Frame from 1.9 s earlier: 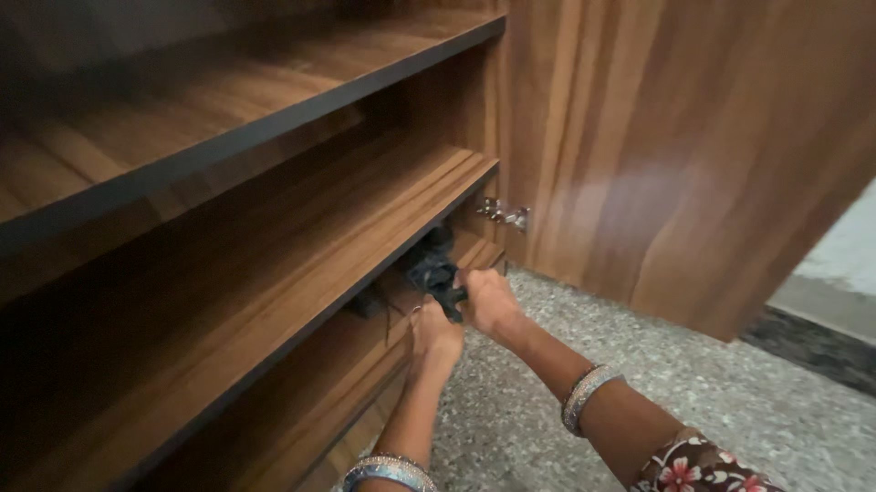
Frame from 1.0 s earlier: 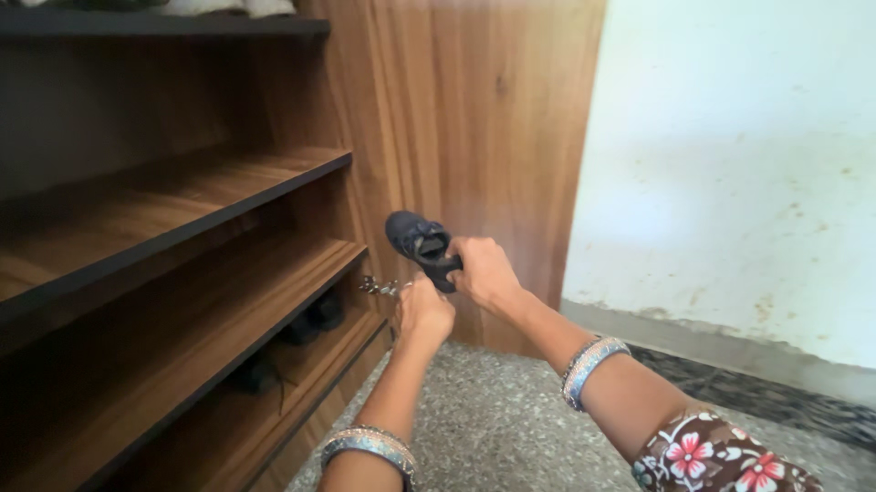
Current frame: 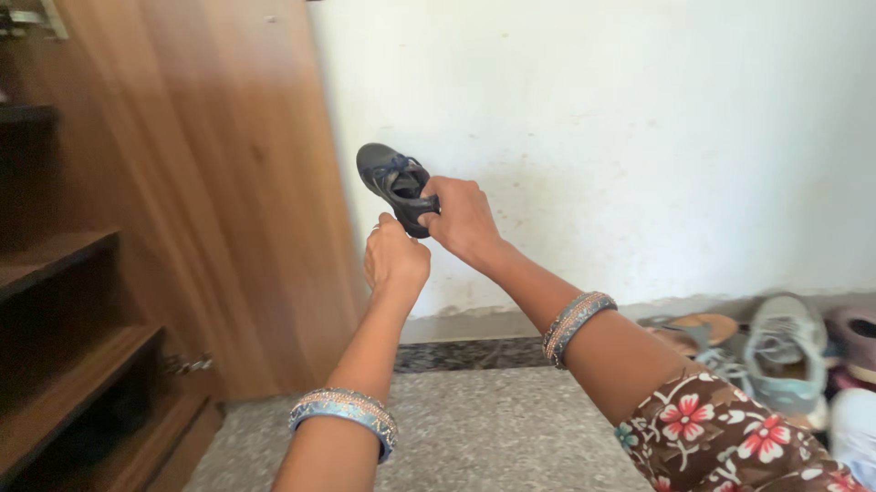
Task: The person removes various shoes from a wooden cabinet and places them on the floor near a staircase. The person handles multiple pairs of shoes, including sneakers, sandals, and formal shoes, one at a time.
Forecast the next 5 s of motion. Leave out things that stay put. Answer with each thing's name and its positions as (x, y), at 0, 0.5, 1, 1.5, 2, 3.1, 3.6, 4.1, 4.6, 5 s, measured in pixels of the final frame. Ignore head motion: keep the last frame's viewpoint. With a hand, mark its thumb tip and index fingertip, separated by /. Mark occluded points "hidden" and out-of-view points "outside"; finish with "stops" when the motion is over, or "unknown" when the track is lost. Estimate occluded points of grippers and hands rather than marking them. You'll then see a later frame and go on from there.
small black shoe with blue laces: (397, 184) (582, 162) (807, 140) outside outside outside outside outside outside outside
left hand: (412, 243)/(393, 228) (573, 218)/(559, 203) (831, 197)/(786, 182) outside outside outside outside outside outside outside
right hand: (427, 218)/(428, 199) (604, 200)/(609, 180) (840, 191)/(847, 168) outside outside outside outside outside outside outside

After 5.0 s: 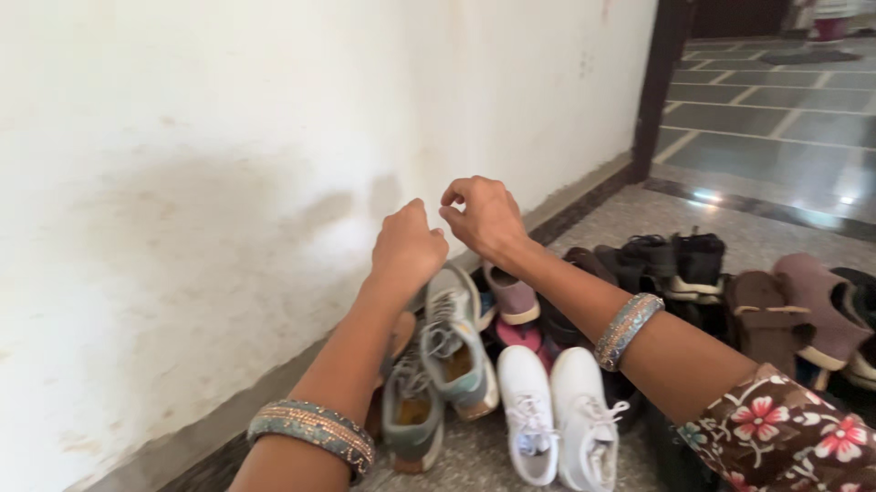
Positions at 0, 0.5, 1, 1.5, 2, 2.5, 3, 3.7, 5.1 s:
left hand: (438, 233)/(423, 223) (225, 279)/(207, 266) outside outside unknown
right hand: (445, 211)/(448, 203) (227, 268)/(241, 260) outside outside unknown

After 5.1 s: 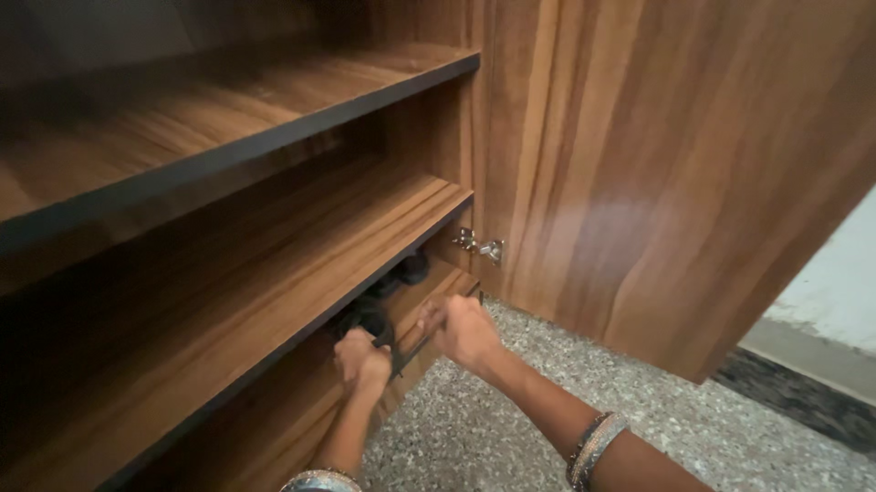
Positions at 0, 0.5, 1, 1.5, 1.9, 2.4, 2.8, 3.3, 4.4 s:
black shoe with loose laces: (365, 325) (459, 311) (612, 261) outside outside hidden hidden hidden hidden
left hand: (386, 347)/(370, 339) (475, 327)/(462, 322) (600, 303)/(573, 286) (804, 266)/(775, 244) outside unknown
right hand: (430, 321)/(424, 318) (495, 314)/(491, 296) (614, 305)/(600, 272) (843, 295)/(826, 238) outside unknown

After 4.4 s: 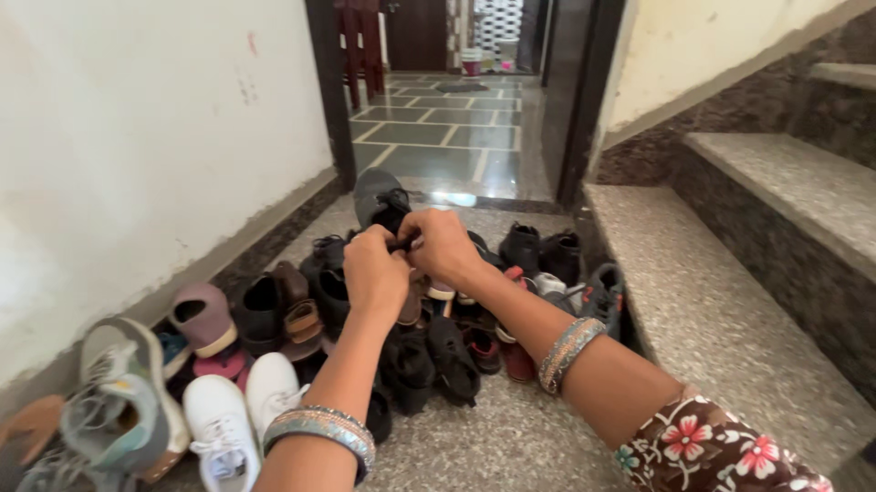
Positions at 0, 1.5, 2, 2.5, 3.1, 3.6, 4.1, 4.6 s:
black shoe with loose laces: (386, 209) (512, 355) (510, 356) (510, 384) hidden hidden hidden hidden
left hand: (400, 250)/(391, 242) (507, 412)/(510, 397) (510, 401)/(510, 380) (460, 333)/(457, 318) (304, 320)/(298, 306) outside outside unknown
right hand: (403, 255)/(404, 237) (531, 393)/(527, 383) (530, 392)/(520, 379) (467, 334)/(468, 333) (312, 313)/(306, 310) outside outside unknown

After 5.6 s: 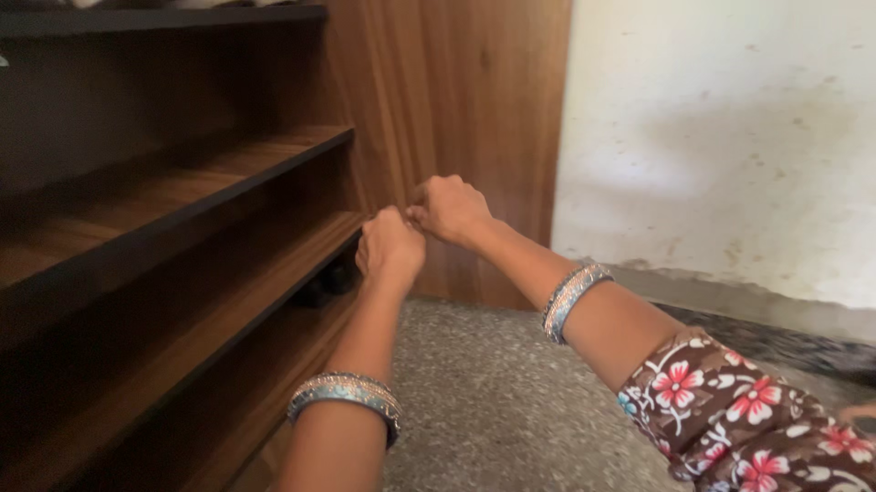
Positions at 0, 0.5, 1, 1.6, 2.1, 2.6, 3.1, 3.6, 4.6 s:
black shoe with tied laces and tongue label: (312, 291) (312, 291) (312, 291) (322, 295) (327, 297) (322, 301) (329, 299) (341, 295) (390, 192)
left hand: (410, 220)/(402, 223) (378, 272)/(369, 268) (372, 280)/(352, 286) (344, 297)/(320, 287) (334, 301)/(316, 290) (323, 306)/(310, 298) (345, 310)/(328, 308) (374, 310)/(356, 306) (422, 248)/(401, 233)
right hand: (411, 213)/(416, 208) (374, 258)/(378, 252) (357, 277)/(359, 271) (345, 296)/(339, 289) (341, 298)/(342, 291) (341, 298)/(341, 292) (355, 307)/(344, 292) (369, 306)/(357, 290) (436, 244)/(430, 227)

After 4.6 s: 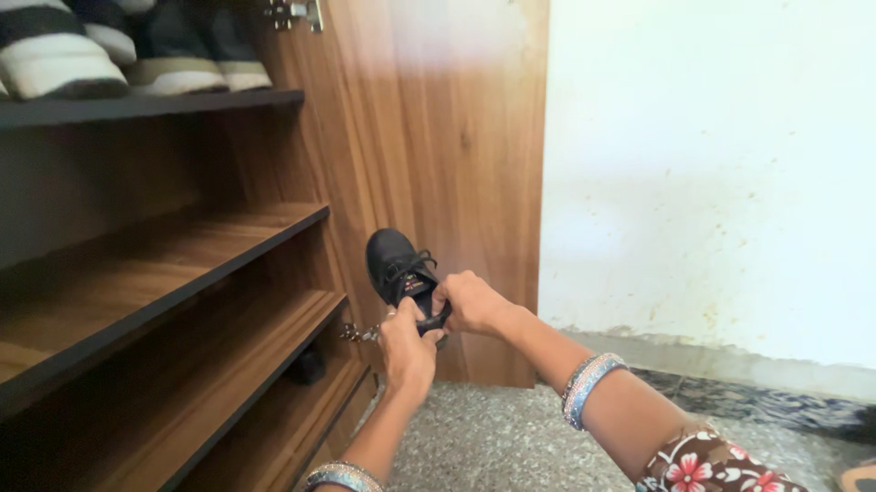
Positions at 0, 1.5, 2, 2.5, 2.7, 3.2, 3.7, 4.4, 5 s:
black shoe with tied laces and tongue label: (405, 277) (853, 111) outside outside outside outside outside hidden hidden
left hand: (438, 333)/(417, 319) (820, 230)/(805, 205) outside outside outside outside outside outside unknown
right hand: (449, 327)/(442, 310) (846, 225)/(835, 205) outside outside outside outside outside unknown

